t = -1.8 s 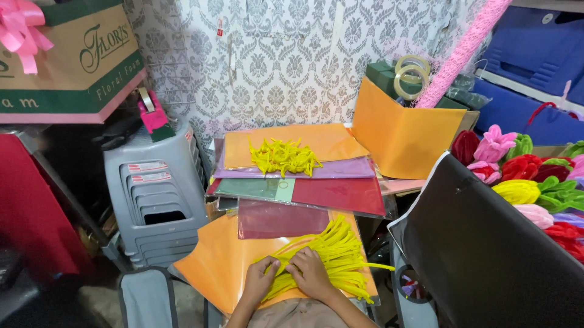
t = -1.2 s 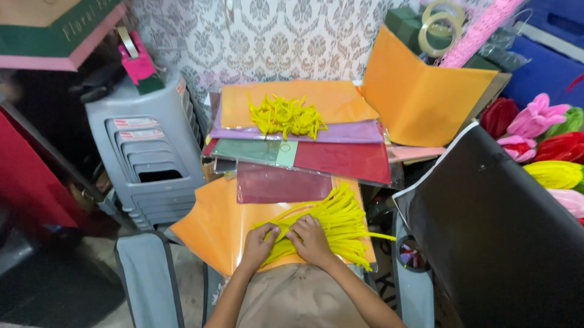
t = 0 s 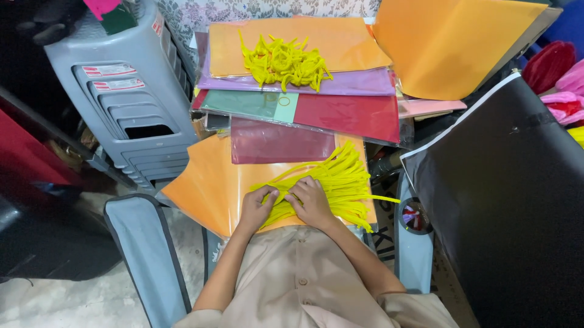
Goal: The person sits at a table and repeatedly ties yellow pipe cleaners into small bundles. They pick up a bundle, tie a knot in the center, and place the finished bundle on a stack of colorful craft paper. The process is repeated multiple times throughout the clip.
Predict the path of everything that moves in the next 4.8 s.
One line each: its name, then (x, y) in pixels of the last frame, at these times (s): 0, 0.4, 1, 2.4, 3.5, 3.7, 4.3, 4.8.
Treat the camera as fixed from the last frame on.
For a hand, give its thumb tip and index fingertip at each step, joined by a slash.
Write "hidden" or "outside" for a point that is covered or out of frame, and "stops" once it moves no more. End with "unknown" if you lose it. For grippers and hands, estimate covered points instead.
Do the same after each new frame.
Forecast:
small yellow pipe cleaner bundle: (282, 198) (281, 198) (282, 196) (283, 199) (292, 204) (288, 204) (271, 187) (278, 194)
left hand: (275, 190)/(280, 193) (274, 190)/(279, 194) (277, 190)/(280, 190) (272, 193)/(278, 198) (281, 203)/(275, 207) (279, 208)/(278, 212) (273, 183)/(278, 165) (278, 188)/(293, 174)
right hand: (284, 195)/(289, 195) (285, 195)/(289, 196) (351, 177)/(371, 157) (293, 198)/(291, 183) (293, 208)/(297, 207) (288, 217)/(293, 216) (288, 199)/(288, 202) (286, 207)/(283, 209)

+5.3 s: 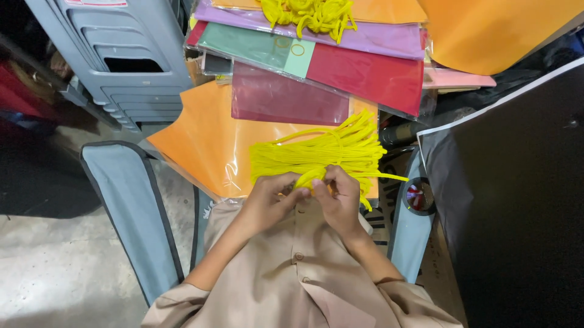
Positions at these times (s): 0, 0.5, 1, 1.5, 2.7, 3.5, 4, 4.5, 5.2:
small yellow pipe cleaner bundle: (309, 179) (300, 187) (294, 185) (294, 185) (302, 184) (305, 188) (302, 183) (313, 187) (312, 187)
left hand: (307, 191)/(314, 181) (292, 189)/(293, 198) (289, 183)/(291, 188) (284, 180)/(286, 189) (294, 185)/(293, 194) (293, 200)/(298, 214) (291, 197)/(292, 211) (305, 199)/(306, 216) (306, 198)/(305, 216)
right hand: (317, 178)/(324, 190) (312, 183)/(316, 191) (306, 186)/(310, 183) (301, 188)/(307, 184) (315, 177)/(311, 177) (317, 172)/(313, 178) (318, 169)/(308, 165) (315, 172)/(301, 160) (304, 187)/(292, 169)

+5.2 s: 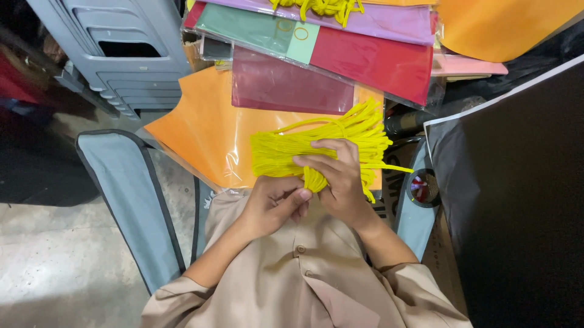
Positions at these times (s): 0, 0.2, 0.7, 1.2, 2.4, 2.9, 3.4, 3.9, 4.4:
small yellow pipe cleaner bundle: (315, 179) (311, 175) (306, 165) (303, 173) (293, 169) (295, 165) (291, 171) (291, 173) (297, 166)
left hand: (309, 189)/(308, 208) (308, 185)/(307, 204) (306, 173)/(309, 191) (310, 178)/(307, 194) (296, 184)/(284, 189) (290, 174)/(288, 179) (289, 172)/(288, 181) (293, 169)/(304, 163) (295, 170)/(309, 158)
right hand: (307, 178)/(294, 160) (303, 173)/(300, 151) (309, 158)/(298, 140) (305, 172)/(294, 157) (301, 178)/(298, 177) (299, 174)/(305, 179) (296, 181)/(301, 184) (298, 181)/(303, 182) (303, 175)/(305, 178)

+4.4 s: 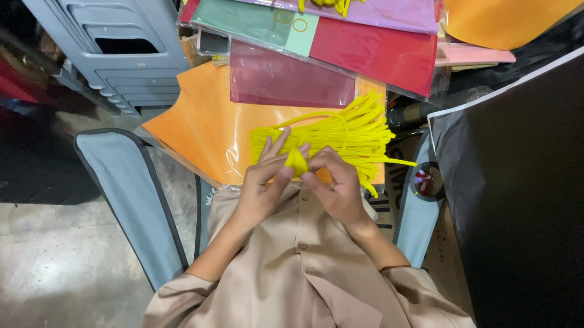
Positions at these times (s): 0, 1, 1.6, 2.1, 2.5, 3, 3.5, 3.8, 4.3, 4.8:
small yellow pipe cleaner bundle: (297, 163) (294, 183) (291, 184) (293, 184) (296, 187) (299, 193) (301, 189) (296, 195) stops
left hand: (294, 167)/(308, 154) (277, 177)/(288, 198) (279, 177)/(283, 203) (278, 174)/(289, 201) (284, 178)/(290, 207) (286, 183)/(289, 211) (284, 177)/(288, 204) (275, 181)/(287, 198) (278, 181)/(290, 200) (300, 199)/(299, 195)
right hand: (302, 171)/(304, 175) (317, 180)/(307, 180) (306, 183)/(294, 186) (309, 190)/(304, 189) (307, 193)/(303, 167) (300, 199)/(307, 194) (308, 186)/(306, 188) (313, 187)/(305, 190) (308, 190)/(305, 187) (305, 195)/(306, 195)

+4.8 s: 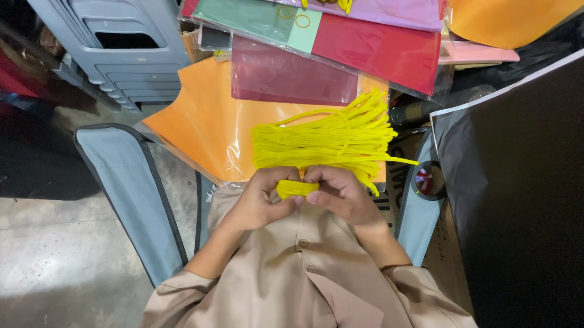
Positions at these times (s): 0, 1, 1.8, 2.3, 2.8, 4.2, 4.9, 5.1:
small yellow pipe cleaner bundle: (297, 189) (317, 187) (317, 193) (312, 186) (320, 186) (314, 171) (313, 175) (302, 151)
left hand: (301, 197)/(300, 193) (300, 199)/(293, 210) (306, 212)/(308, 224) (301, 193)/(312, 205) (313, 195)/(321, 204) (306, 186)/(310, 204) (303, 184)/(305, 200) (293, 168)/(292, 172)
right hand: (307, 193)/(307, 193) (331, 160)/(327, 178) (319, 159)/(317, 180) (320, 184)/(308, 169) (323, 172)/(305, 158) (311, 151)/(300, 145) (319, 153)/(307, 140) (321, 150)/(318, 133)

